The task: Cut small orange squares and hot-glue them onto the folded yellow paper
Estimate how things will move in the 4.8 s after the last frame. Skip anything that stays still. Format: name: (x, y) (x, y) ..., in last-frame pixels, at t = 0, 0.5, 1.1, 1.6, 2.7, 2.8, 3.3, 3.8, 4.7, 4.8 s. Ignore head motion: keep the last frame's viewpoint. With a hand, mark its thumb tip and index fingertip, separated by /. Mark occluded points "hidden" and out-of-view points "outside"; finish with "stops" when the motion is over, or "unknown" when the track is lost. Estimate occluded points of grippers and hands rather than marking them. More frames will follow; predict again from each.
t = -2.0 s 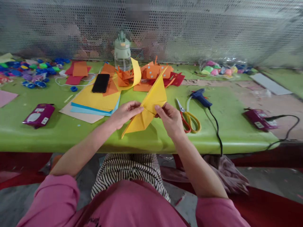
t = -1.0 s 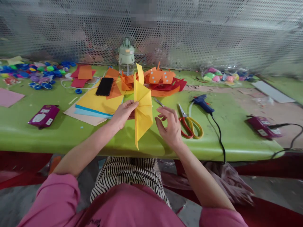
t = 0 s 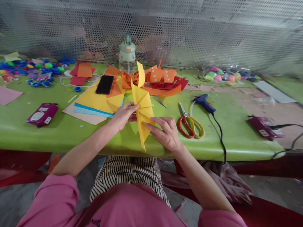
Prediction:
folded yellow paper: (143, 110) (144, 110) (145, 114) (145, 121) (146, 124) (146, 124) (144, 126) (144, 125) (143, 129) (144, 129)
left hand: (140, 104)/(138, 107) (144, 109)/(142, 107) (143, 113)/(142, 111) (145, 119)/(144, 115) (142, 133)/(141, 129) (140, 131)/(140, 130) (143, 133)/(139, 133) (141, 125)/(141, 125) (137, 123)/(144, 125) (137, 124)/(144, 125)
right hand: (152, 126)/(144, 123) (151, 128)/(142, 123) (155, 122)/(152, 119) (150, 121)/(153, 127) (146, 134)/(148, 129) (147, 134)/(148, 129) (149, 130)/(149, 133) (147, 127)/(147, 129) (152, 130)/(150, 131) (153, 129)/(151, 131)

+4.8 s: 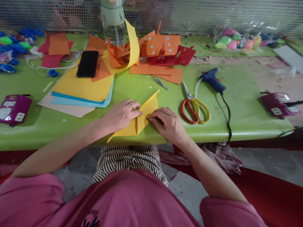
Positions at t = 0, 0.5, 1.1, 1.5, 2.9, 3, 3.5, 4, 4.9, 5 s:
folded yellow paper: (141, 117) (141, 118) (142, 117) (143, 117) (143, 118) (143, 118) (145, 114) stops
left hand: (132, 112)/(141, 112) (133, 114)/(141, 114) (135, 113)/(141, 113) (143, 112)/(142, 112) (142, 111)/(142, 109) (142, 111)/(145, 107) (157, 147)/(149, 119) (156, 147)/(149, 117) (154, 145)/(148, 117) (154, 145)/(147, 117)
right hand: (151, 117)/(149, 119) (153, 115)/(153, 117) (153, 113)/(155, 116) (152, 114)/(155, 117) (153, 115)/(155, 115) (152, 114)/(155, 115) (153, 114)/(156, 116) (154, 115)/(155, 115) (158, 122)/(152, 118) (158, 122)/(152, 117)

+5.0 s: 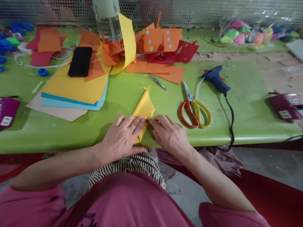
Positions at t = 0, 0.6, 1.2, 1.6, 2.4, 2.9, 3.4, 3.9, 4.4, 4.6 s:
folded yellow paper: (142, 117) (143, 117) (140, 119) (139, 124) (135, 125) (135, 126) (134, 127) stops
left hand: (149, 150)/(143, 120) (148, 149)/(141, 117) (140, 142)/(139, 127) (121, 131)/(129, 130) (123, 123)/(126, 124) (125, 121)/(123, 122) (124, 126)/(123, 126) (123, 122)/(122, 123) (123, 125)/(124, 126) (125, 126)/(124, 127)
right hand: (155, 125)/(149, 120) (154, 125)/(148, 120) (156, 124)/(148, 116) (154, 125)/(148, 116) (136, 125)/(133, 119) (133, 122)/(133, 121) (133, 123)/(134, 125) (133, 123)/(134, 125) (136, 120)/(134, 121) (135, 121)/(134, 121)

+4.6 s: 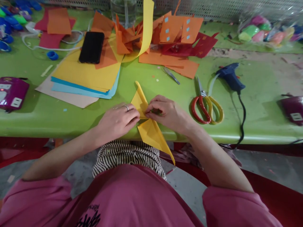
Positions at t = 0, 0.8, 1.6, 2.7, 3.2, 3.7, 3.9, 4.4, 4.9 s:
left hand: (137, 117)/(135, 119) (133, 112)/(133, 113) (133, 112)/(134, 115) (135, 111)/(135, 110) (137, 118)/(136, 114) (134, 115)/(133, 115) stops
right hand: (147, 113)/(146, 113) (149, 113)/(146, 115) (148, 113)/(145, 114) (149, 116)/(140, 118) (146, 115)/(143, 117) (145, 116)/(146, 118) (144, 117)/(146, 119) (143, 115)/(146, 119) (141, 115)/(141, 116)

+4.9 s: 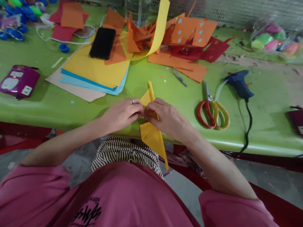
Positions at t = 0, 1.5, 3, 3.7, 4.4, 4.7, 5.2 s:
folded yellow paper: (150, 121) (157, 111) (152, 105) (151, 107) (152, 106) (152, 107) (155, 109)
left hand: (138, 113)/(139, 115) (141, 122)/(150, 110) (160, 138)/(155, 113) (157, 138)/(155, 113) (159, 140)/(155, 114) (156, 140)/(155, 114) (154, 139)/(154, 115)
right hand: (147, 115)/(146, 115) (159, 112)/(151, 108) (156, 106)/(154, 105) (152, 103)/(153, 107) (156, 112)/(152, 106) (156, 110)/(153, 107) (172, 111)/(163, 102)

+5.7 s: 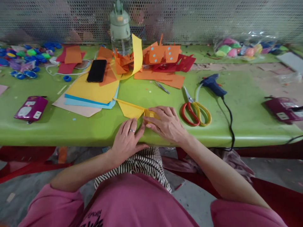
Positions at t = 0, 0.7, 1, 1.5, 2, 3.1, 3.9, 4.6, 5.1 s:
left hand: (148, 145)/(144, 123) (148, 132)/(141, 116) (148, 132)/(141, 116) (149, 133)/(142, 116) (149, 133)/(142, 116) (146, 128)/(143, 116) (145, 127)/(141, 116) (143, 111)/(145, 108) (120, 106)/(123, 101)
right hand: (146, 126)/(143, 118) (147, 116)/(145, 110) (149, 116)/(146, 110) (147, 118)/(146, 111) (145, 121)/(146, 112) (150, 115)/(148, 113) (148, 115)/(144, 111) (158, 110)/(154, 107) (156, 113)/(153, 109)

